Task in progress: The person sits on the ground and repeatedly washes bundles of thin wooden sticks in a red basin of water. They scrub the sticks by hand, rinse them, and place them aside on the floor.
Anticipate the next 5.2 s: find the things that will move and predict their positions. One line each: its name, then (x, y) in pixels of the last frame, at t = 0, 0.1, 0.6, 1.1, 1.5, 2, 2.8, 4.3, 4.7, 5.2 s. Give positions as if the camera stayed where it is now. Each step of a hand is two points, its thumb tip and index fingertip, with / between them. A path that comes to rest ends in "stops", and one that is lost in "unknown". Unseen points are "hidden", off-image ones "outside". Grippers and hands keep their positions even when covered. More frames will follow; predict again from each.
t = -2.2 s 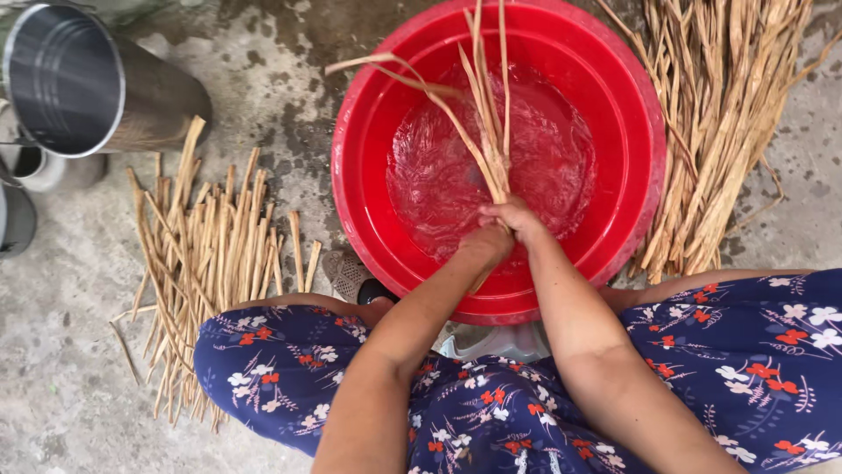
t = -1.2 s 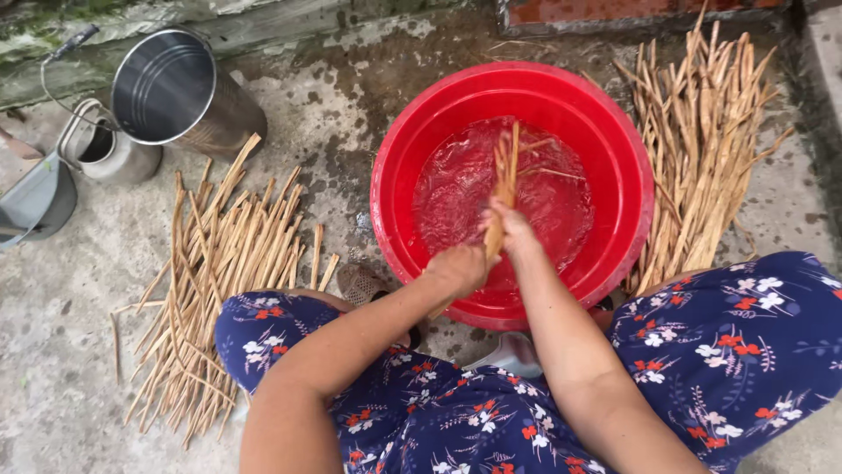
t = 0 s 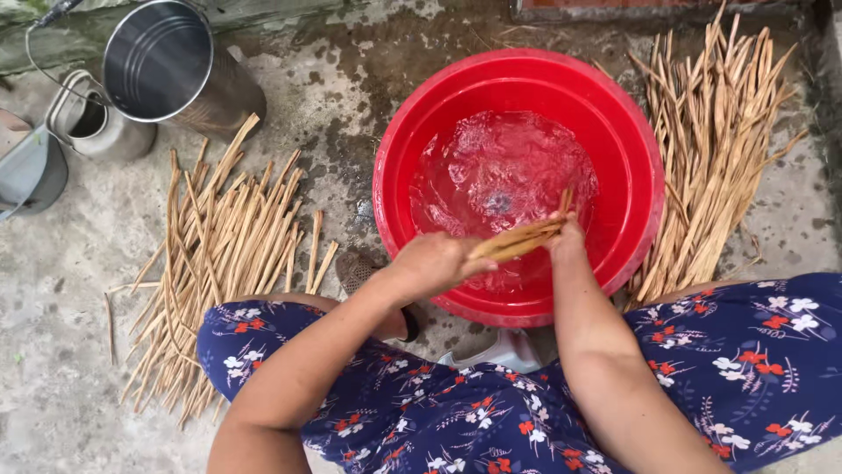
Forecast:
bundle of thin tan sticks: (513, 242) (486, 204) (498, 235) (459, 180) (498, 247) (442, 193) (499, 205) (515, 212) (462, 178) (552, 166)
left hand: (495, 261)/(481, 250) (467, 238)/(463, 226) (497, 268)/(473, 267) (430, 206)/(418, 218) (487, 281)/(459, 282) (408, 212)/(401, 228) (477, 237)/(467, 220) (502, 218)/(503, 228) (481, 159)/(470, 153) (552, 195)/(544, 167)
right hand: (585, 205)/(560, 204) (594, 206)/(560, 203) (501, 181)/(495, 183) (570, 198)/(529, 200) (506, 194)/(505, 197) (564, 195)/(535, 215) (566, 172)/(531, 167) (506, 221)/(513, 214) (447, 218)/(471, 187) (546, 126)/(548, 113)

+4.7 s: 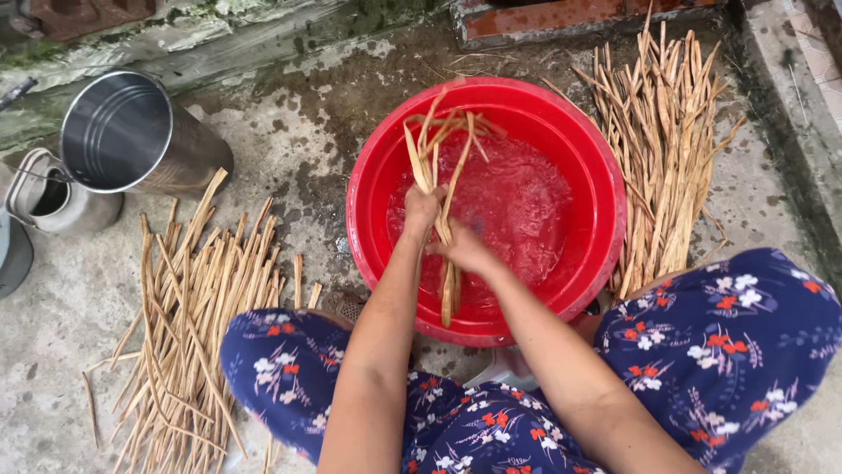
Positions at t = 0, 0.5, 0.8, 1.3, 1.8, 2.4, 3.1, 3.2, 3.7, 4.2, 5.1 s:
bundle of thin tan sticks: (432, 204) (513, 183) (546, 190) (508, 168) (503, 146) (528, 177) (541, 189) (558, 202) (499, 187) (436, 133) (523, 167)
left hand: (447, 184)/(437, 179) (518, 211)/(506, 184) (545, 251)/(535, 217) (519, 175)/(502, 140) (492, 168)/(504, 177) (518, 207)/(522, 211) (539, 219)/(534, 231) (543, 246)/(545, 241) (510, 202)/(516, 217) (460, 145)/(473, 137) (519, 207)/(516, 192)
right hand: (423, 245)/(442, 211) (500, 148)/(500, 135) (551, 96)/(539, 104) (522, 112)/(511, 117) (626, 36)/(557, 61) (620, 29)/(583, 51) (578, 80)/(557, 96) (628, 63)/(596, 79) (483, 151)/(499, 114) (465, 154)/(465, 122) (535, 116)/(528, 106)

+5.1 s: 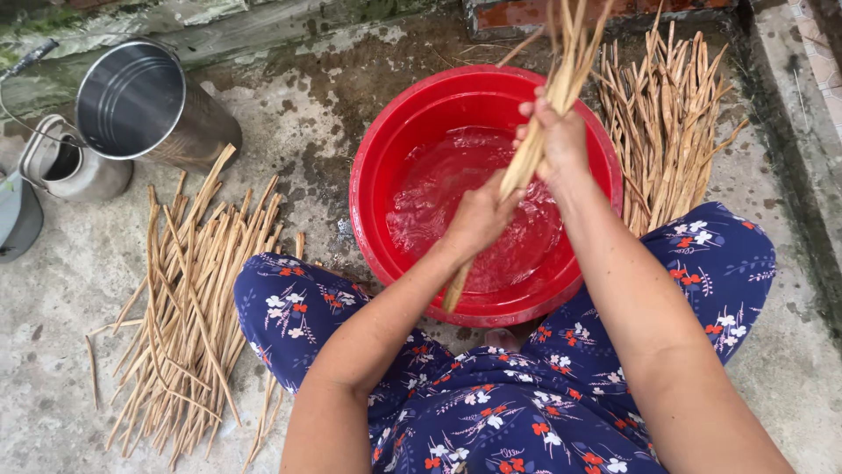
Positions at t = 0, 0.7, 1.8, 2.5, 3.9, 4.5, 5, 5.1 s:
bundle of thin tan sticks: (526, 155) (528, 165) (503, 154) (475, 154) (505, 128) (514, 135) stops
left hand: (520, 193)/(518, 179) (529, 192)/(525, 176) (494, 190)/(498, 189) (480, 174)/(486, 188) (517, 202)/(499, 171) (496, 181)/(504, 173) (494, 189)/(505, 185) (512, 200)/(506, 185)
right hand: (540, 105)/(535, 96) (535, 105)/(523, 108) (602, 53)/(558, 59) (529, 101)/(501, 104) (487, 126)/(478, 116) (516, 112)/(493, 102) (523, 107)/(509, 85) (523, 103)/(506, 87)

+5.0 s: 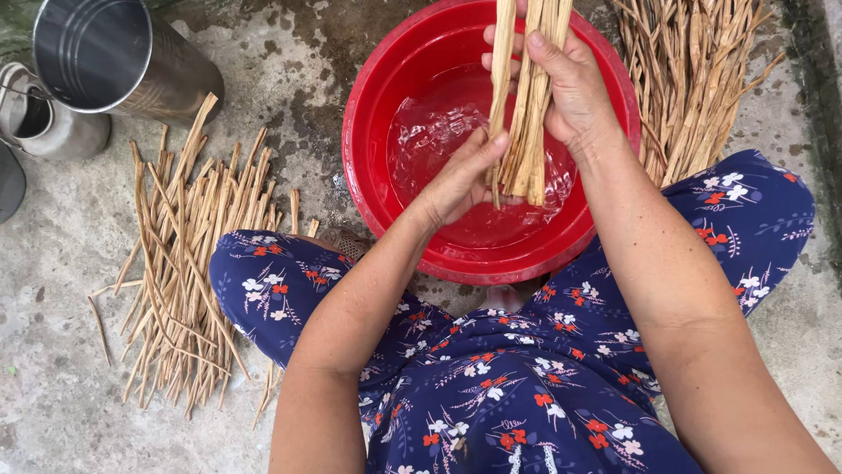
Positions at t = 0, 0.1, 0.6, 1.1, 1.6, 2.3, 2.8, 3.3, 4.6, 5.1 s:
bundle of thin tan sticks: (531, 72) (530, 73) (504, 79) (526, 75) (561, 108) (545, 114) (494, 102) (495, 86) (522, 119) (471, 102)
left hand: (499, 136)/(511, 132) (519, 148)/(512, 132) (512, 137)/(507, 173) (502, 160)/(509, 159) (537, 203)/(532, 206) (530, 214)/(520, 222) (504, 178)/(490, 189) (477, 153)/(487, 158) (515, 194)/(517, 220) (487, 166)/(491, 194)
right hand: (535, 36)/(519, 9) (535, 32)/(515, 12) (490, 87)/(489, 81) (586, 15)/(523, 28) (573, 37)/(555, 41) (551, 61)/(540, 68) (482, 114)/(478, 116) (485, 95)/(482, 89) (516, 81)/(501, 86) (468, 118)/(459, 119)

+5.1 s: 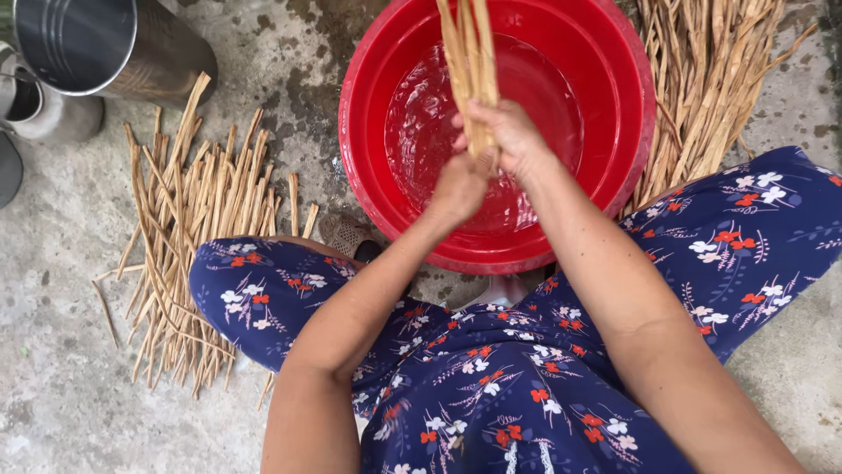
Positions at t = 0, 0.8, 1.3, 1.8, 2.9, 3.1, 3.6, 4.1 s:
bundle of thin tan sticks: (474, 79) (552, 82) (510, 80) (549, 119) (466, 111) (479, 130) (434, 126) (473, 138)
left hand: (490, 148)/(494, 177) (525, 194)/(520, 192) (505, 140)/(476, 88) (505, 184)/(505, 143) (448, 162)/(447, 135) (474, 171)/(466, 153) (423, 160)/(412, 150) (441, 173)/(432, 171)
right hand: (470, 96)/(461, 97) (552, 33)/(536, 36) (511, 58)/(503, 46) (615, 13)/(608, 10) (530, 54)/(490, 55) (479, 92)/(472, 90) (581, 61)/(554, 68) (535, 163)/(534, 172)

